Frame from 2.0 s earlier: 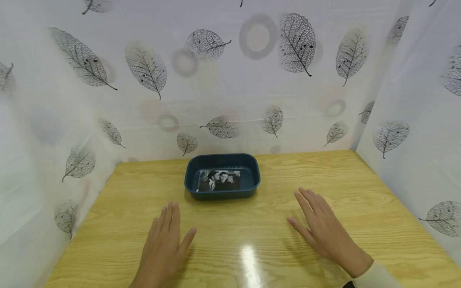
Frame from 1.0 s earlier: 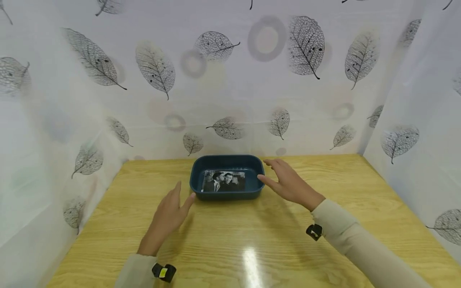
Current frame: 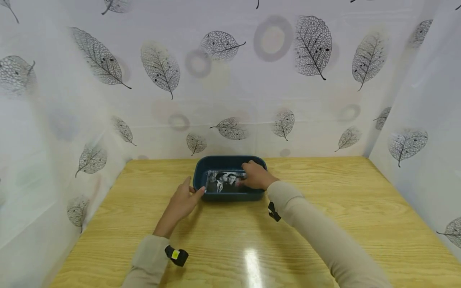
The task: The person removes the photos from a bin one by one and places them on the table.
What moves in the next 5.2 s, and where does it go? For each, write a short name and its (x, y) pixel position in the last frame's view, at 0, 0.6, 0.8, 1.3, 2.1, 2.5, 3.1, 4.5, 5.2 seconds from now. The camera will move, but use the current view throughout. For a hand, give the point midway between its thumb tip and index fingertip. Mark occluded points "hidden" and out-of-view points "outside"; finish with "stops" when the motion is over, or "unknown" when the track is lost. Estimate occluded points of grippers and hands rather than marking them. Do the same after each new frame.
black-and-white photo of two men in suits: (228, 182) (228, 182) (228, 181) (228, 181) (230, 179) (231, 177) (237, 169) (298, 172) (296, 183)
right hand: (239, 176) (237, 183) (238, 185) (239, 178) (243, 170) (243, 167) (247, 157) (311, 163) (306, 173)

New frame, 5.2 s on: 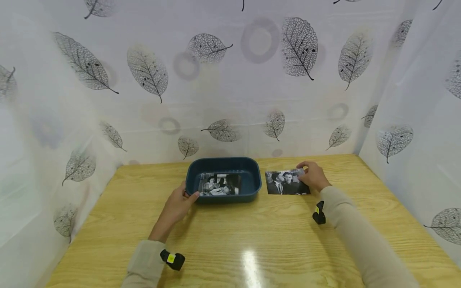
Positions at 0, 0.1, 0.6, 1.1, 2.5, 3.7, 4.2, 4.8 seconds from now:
right hand: (298, 173) (298, 173) (297, 174) (297, 172) (242, 156) (230, 184) (231, 185) (232, 181)

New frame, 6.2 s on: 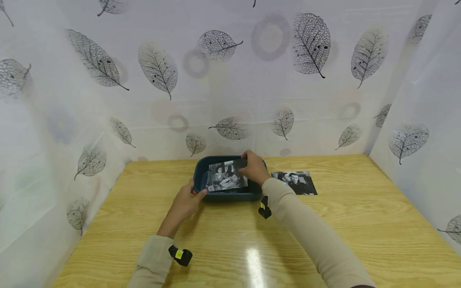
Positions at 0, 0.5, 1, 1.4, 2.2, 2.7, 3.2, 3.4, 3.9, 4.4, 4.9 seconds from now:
black-and-white photo of a seated group: (228, 175) (232, 170) (257, 159) (285, 160) (332, 181) (343, 190) (344, 195) stops
right hand: (240, 164) (244, 157) (270, 147) (298, 146) (344, 166) (357, 176) (360, 184) (360, 187) (359, 188) (359, 189) (354, 174)

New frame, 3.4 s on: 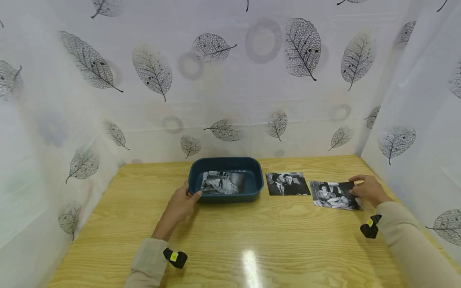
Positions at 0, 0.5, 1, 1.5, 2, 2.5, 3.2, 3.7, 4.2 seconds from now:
right hand: (352, 187) (351, 188) (351, 188) (346, 174) (308, 149) (262, 148) (238, 170) (231, 181) (233, 181)

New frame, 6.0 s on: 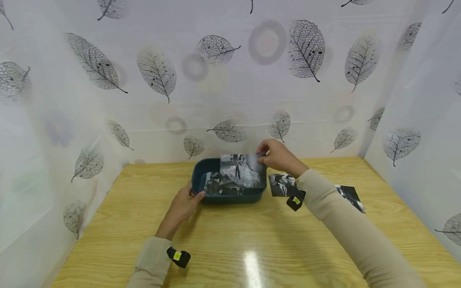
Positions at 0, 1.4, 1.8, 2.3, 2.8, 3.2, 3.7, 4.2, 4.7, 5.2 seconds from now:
black-and-white photo of a woman in a gown: (242, 171) (253, 224) stops
right hand: (257, 158) (267, 210) (268, 212) (267, 214) (268, 214) (269, 202) (255, 170) (240, 175) (236, 182) (234, 182)

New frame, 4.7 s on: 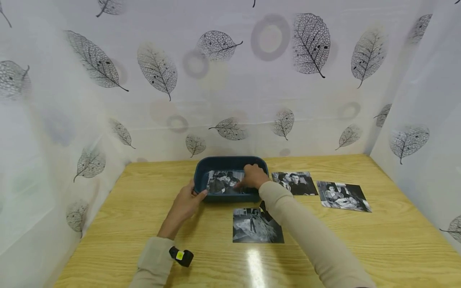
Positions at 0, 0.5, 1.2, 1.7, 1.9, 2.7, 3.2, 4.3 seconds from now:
black-and-white photo of an embracing couple: (228, 182) (228, 182) (228, 181) (227, 180) (228, 179) (233, 171) (248, 168) (296, 192)
right hand: (238, 181) (237, 181) (242, 173) (245, 168) (246, 166) (249, 159) (265, 156) (315, 180)

